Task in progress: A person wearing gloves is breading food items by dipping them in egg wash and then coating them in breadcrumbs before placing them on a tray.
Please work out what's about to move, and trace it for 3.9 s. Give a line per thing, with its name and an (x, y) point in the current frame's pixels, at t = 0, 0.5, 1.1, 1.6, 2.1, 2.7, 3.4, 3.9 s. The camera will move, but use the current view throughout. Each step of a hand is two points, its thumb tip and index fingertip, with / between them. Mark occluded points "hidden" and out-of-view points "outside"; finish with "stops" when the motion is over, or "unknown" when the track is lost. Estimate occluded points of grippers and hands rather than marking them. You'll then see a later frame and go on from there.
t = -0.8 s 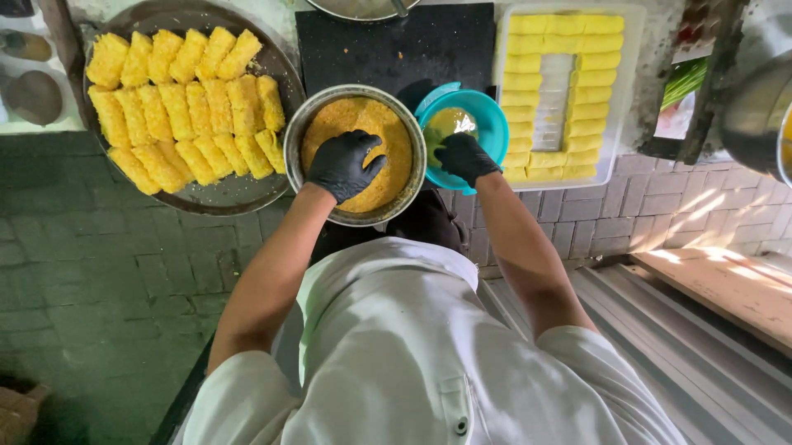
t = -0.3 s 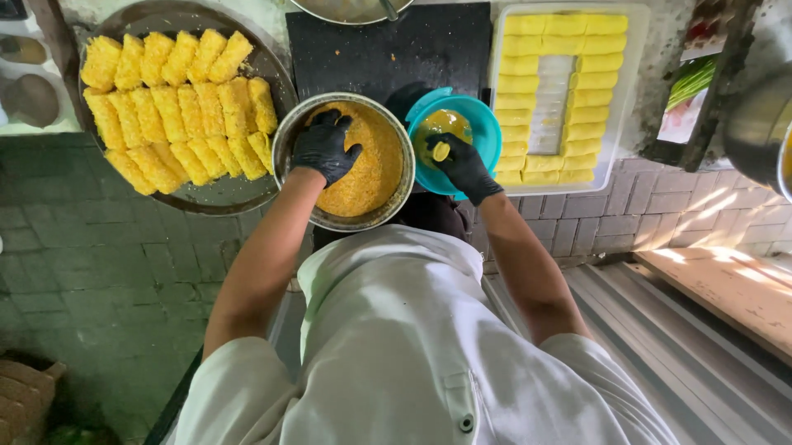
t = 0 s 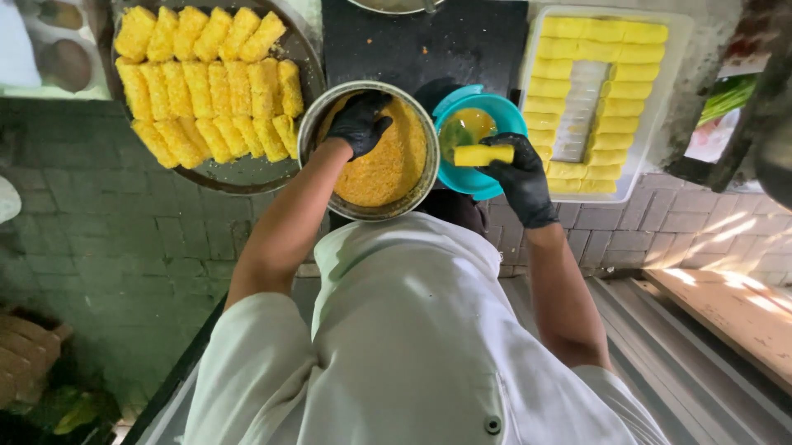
yellow food roll: (483, 155) (374, 177) (389, 156) (401, 139) (388, 126) (205, 139) stops
yellow food roll: (568, 171) (568, 171) (557, 169) (568, 168) (515, 148) (455, 126) (462, 132) (450, 146)
left hand: (390, 119)/(388, 97) (416, 125)/(409, 119) (398, 183)/(399, 148) (405, 160)/(394, 135) (391, 143)/(380, 122) (222, 133)/(202, 149) (214, 149)/(191, 141) (358, 143)/(354, 129)
right hand: (485, 161)/(491, 145) (444, 196)/(443, 190) (551, 173)/(555, 146) (564, 173)/(560, 156) (515, 137)/(519, 113) (455, 131)/(465, 121) (468, 137)/(477, 120) (453, 145)/(457, 139)

